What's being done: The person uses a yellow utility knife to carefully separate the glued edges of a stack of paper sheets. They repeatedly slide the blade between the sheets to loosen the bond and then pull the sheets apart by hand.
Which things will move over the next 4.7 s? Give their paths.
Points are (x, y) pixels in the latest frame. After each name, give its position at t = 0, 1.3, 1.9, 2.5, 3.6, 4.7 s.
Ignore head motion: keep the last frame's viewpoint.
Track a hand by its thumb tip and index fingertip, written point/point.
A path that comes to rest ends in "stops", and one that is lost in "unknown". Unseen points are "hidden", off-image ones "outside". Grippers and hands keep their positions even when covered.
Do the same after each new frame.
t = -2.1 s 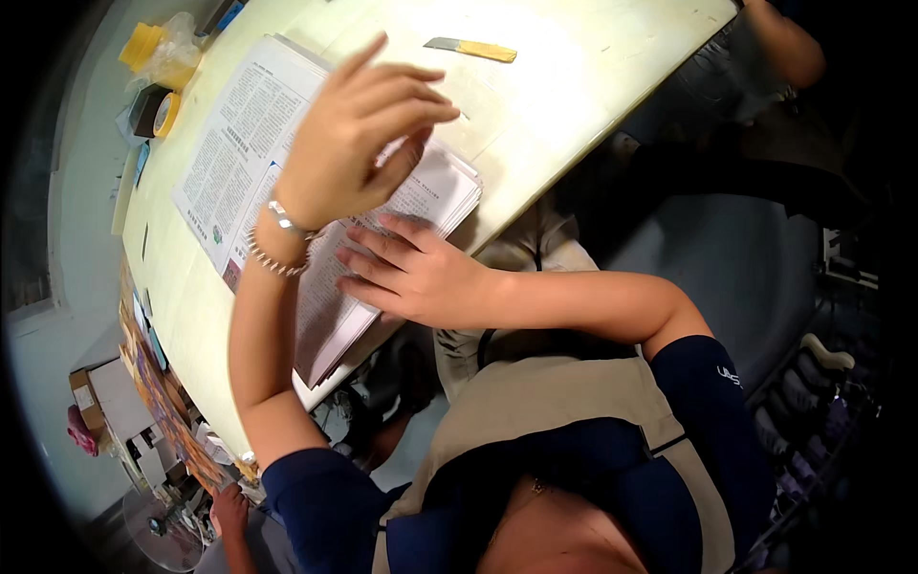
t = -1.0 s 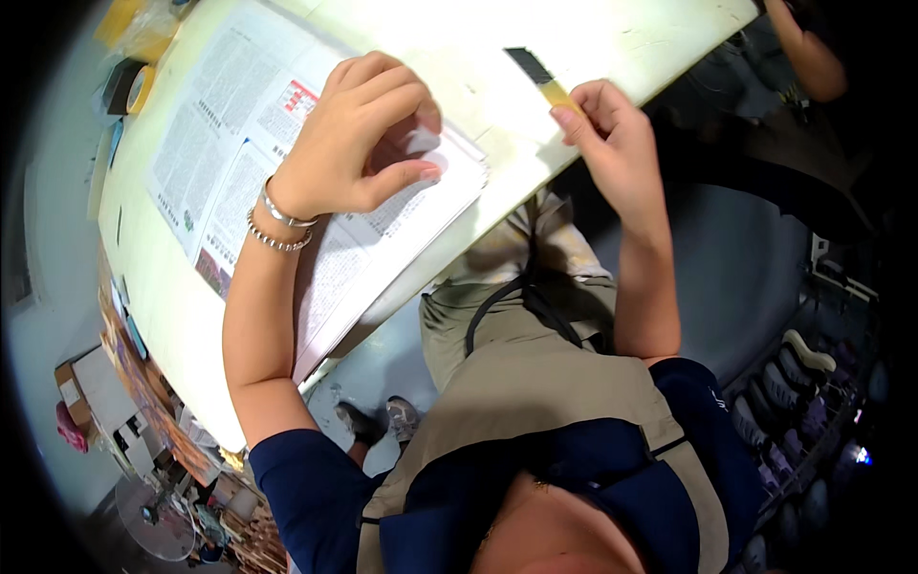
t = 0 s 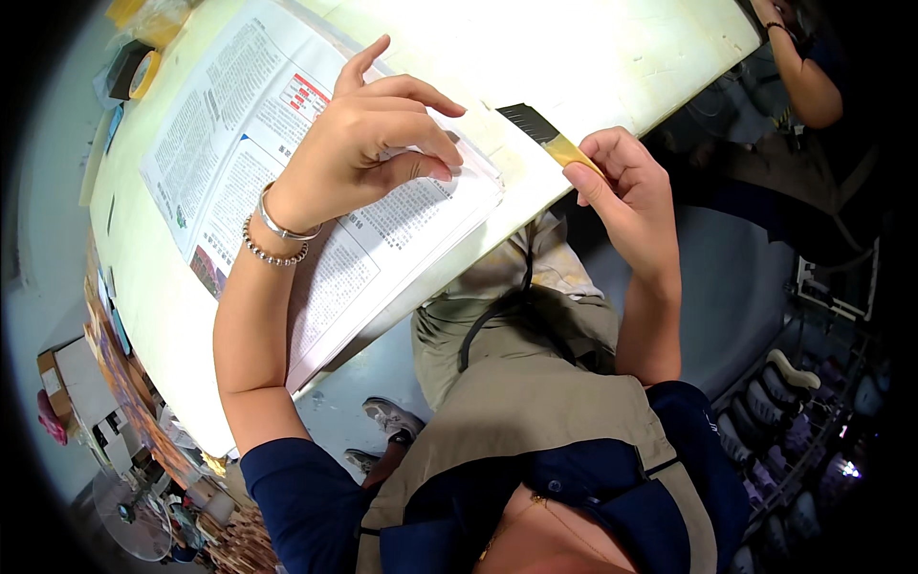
yellow utility knife: (556, 145) (555, 158) (521, 158) (501, 204) (349, 400) (554, 199)
stack of newspaper sheets: (304, 194) (309, 193) (314, 197) (307, 217) (303, 233) (335, 186)
left hand: (438, 177)/(451, 164) (431, 168)/(442, 165) (457, 170)/(451, 159) (466, 168)/(456, 158) (459, 149)/(454, 125) (410, 167)/(429, 169)
right hand: (564, 166)/(573, 160) (576, 148)/(563, 148) (525, 143)/(522, 151) (503, 195)/(505, 196) (361, 391)/(364, 387) (584, 210)/(580, 195)

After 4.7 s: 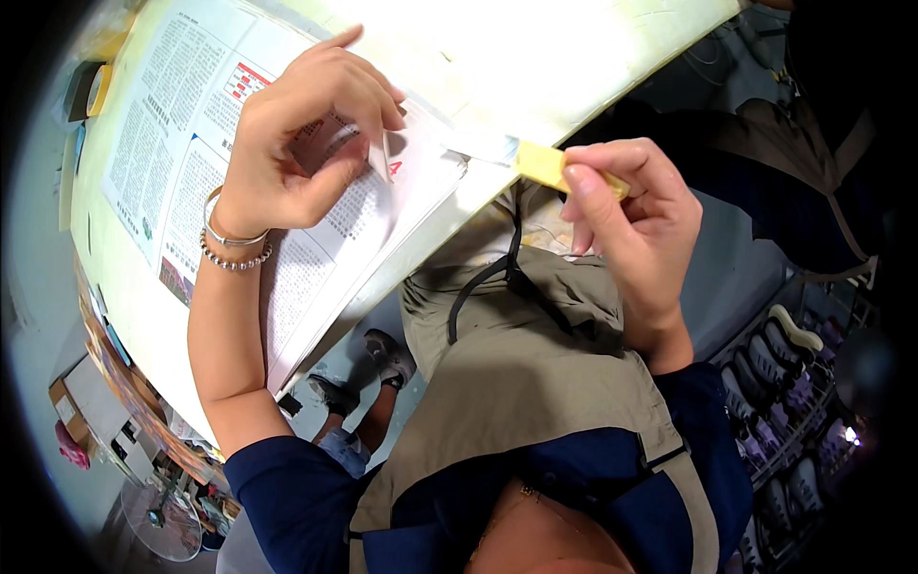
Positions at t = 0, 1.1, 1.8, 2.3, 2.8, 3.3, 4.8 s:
yellow utility knife: (535, 162) (537, 156) (532, 159) (499, 65) (424, 85) (489, 52) (506, 136)
left hand: (358, 141)/(377, 141) (338, 153)/(386, 153) (347, 159)/(389, 150) (336, 158)/(382, 155) (343, 155)/(371, 152) (360, 150)/(375, 145) (372, 151)/(404, 149)
right hand: (572, 176)/(566, 157) (569, 165)/(561, 151) (562, 167)/(553, 151) (516, 158)/(496, 143) (417, 145)/(429, 146) (495, 100)/(484, 104) (529, 110)/(500, 121)

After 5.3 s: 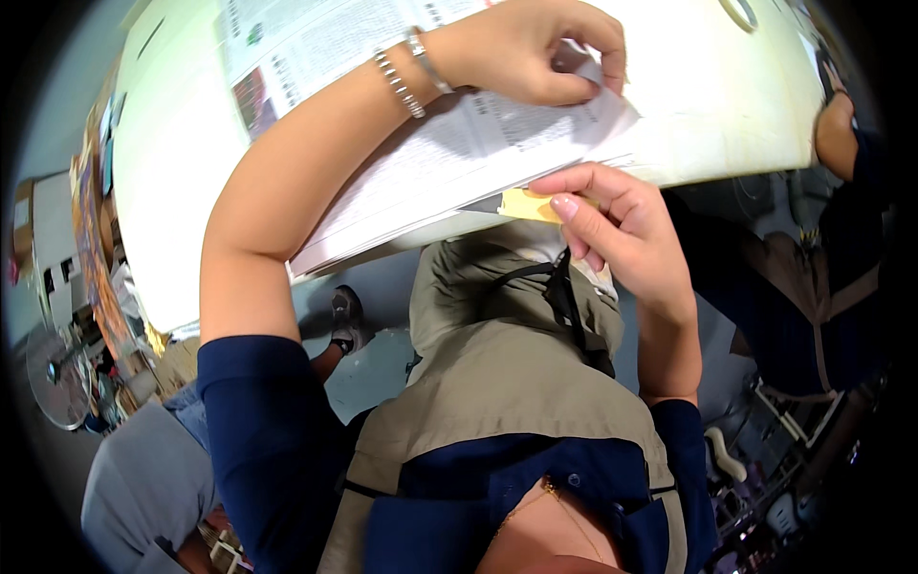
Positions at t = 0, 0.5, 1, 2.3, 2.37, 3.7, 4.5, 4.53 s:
yellow utility knife: (526, 205) (381, 262) (444, 302) (662, 197) (662, 198) (659, 113) (625, 98) (630, 100)
stack of newspaper sheets: (394, 86) (409, 79) (393, 78) (447, 50) (449, 51) (413, 51) (439, 48) (445, 49)
left hand: (585, 92)/(602, 93) (612, 84)/(628, 86) (591, 63)/(607, 64) (516, 99)/(561, 117) (517, 98)/(563, 118) (598, 110)/(615, 123) (530, 75)/(564, 98) (529, 76)/(565, 99)
right hand: (556, 199)/(529, 194) (399, 266)/(385, 251) (482, 296)/(457, 285) (681, 221)/(678, 195) (682, 220)/(679, 194) (638, 130)/(635, 142) (594, 130)/(593, 139) (606, 129)/(601, 137)

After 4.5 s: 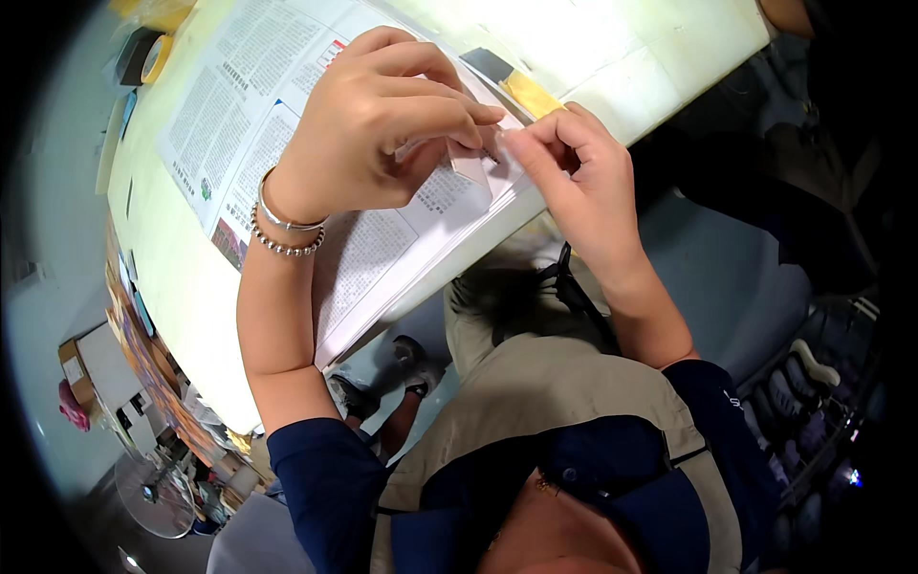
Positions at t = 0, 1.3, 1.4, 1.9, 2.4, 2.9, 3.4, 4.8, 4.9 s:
yellow utility knife: (525, 92) (576, 108) (577, 110) (561, 122) (545, 164) (422, 293) (360, 370) (613, 159) (607, 164)
stack of newspaper sheets: (330, 155) (350, 159) (350, 159) (351, 161) (347, 169) (330, 204) (328, 197) (362, 158) (364, 157)
left hand: (416, 130)/(453, 137) (417, 131)/(471, 136) (416, 132)/(470, 136) (416, 132)/(469, 138) (431, 140)/(465, 136) (459, 91)/(466, 79) (450, 63)/(451, 52) (420, 152)/(453, 148) (423, 153)/(457, 149)
right hand: (514, 137)/(518, 144) (589, 74)/(566, 94) (591, 77)/(566, 96) (564, 86)/(544, 107) (552, 139)/(530, 152) (438, 286)/(428, 283) (366, 361)/(370, 359) (648, 167)/(627, 151) (644, 170)/(622, 153)

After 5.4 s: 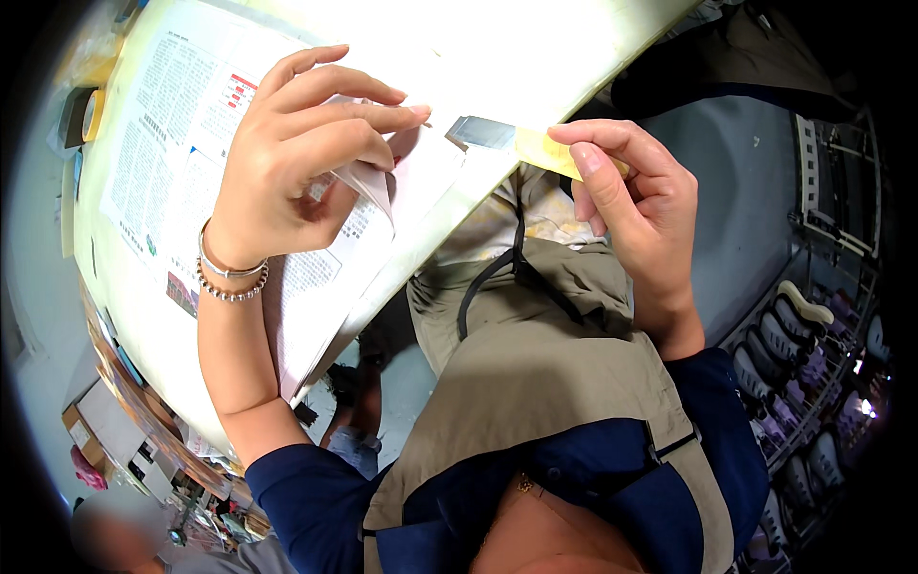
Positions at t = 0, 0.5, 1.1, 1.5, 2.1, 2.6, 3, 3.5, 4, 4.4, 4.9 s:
yellow utility knife: (536, 148) (469, 77) (410, 89) (422, 77) (520, 62) (514, 96) (547, 178) (483, 149) (387, 273) (327, 358) (403, 342)
stack of newspaper sheets: (270, 189) (269, 183) (220, 162) (228, 193) (238, 189) (240, 188) (243, 193) (242, 204) (254, 239) (265, 215) (250, 238)
left hand: (317, 174)/(360, 170) (320, 177)/(357, 164) (333, 178)/(361, 168) (313, 180)/(342, 155) (315, 170)/(353, 152) (339, 159)/(394, 138) (343, 155)/(401, 139) (338, 153)/(393, 133) (357, 108)/(377, 97) (354, 51)/(361, 49) (334, 91)/(342, 62)
right hand: (575, 149)/(552, 133) (451, 163)/(463, 147) (410, 141)/(421, 143) (406, 145)/(428, 143) (572, 55)/(529, 36) (539, 56)/(503, 78) (566, 107)/(538, 133) (507, 114)/(473, 133) (404, 253)/(388, 259) (331, 355)/(328, 344) (431, 318)/(406, 318)

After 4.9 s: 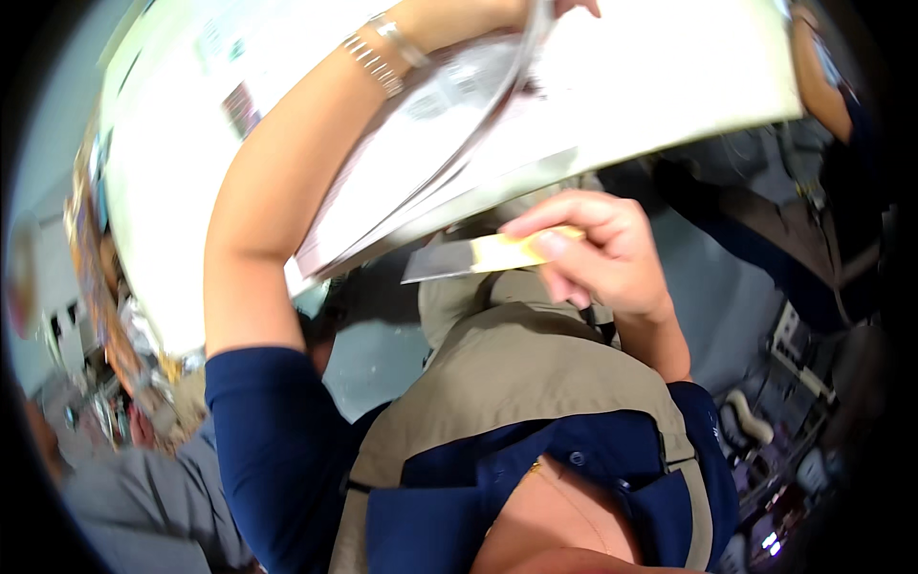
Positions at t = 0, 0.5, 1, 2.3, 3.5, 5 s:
yellow utility knife: (493, 253) (662, 155) (643, 155) (642, 87) (676, 104) (534, 173)
stack of newspaper sheets: (380, 86) (428, 50) (443, 48) (387, 53) (432, 35) (393, 90)
left hand: (561, 23)/(570, 10) (512, 76)/(530, 85) (495, 82)/(526, 81) (569, 83)/(601, 94) (488, 83)/(546, 85) (525, 64)/(574, 82)
right hand: (539, 236)/(505, 231) (695, 175)/(677, 155) (670, 173)/(653, 153) (623, 102)/(621, 121) (714, 124)/(694, 97) (565, 151)/(535, 162)

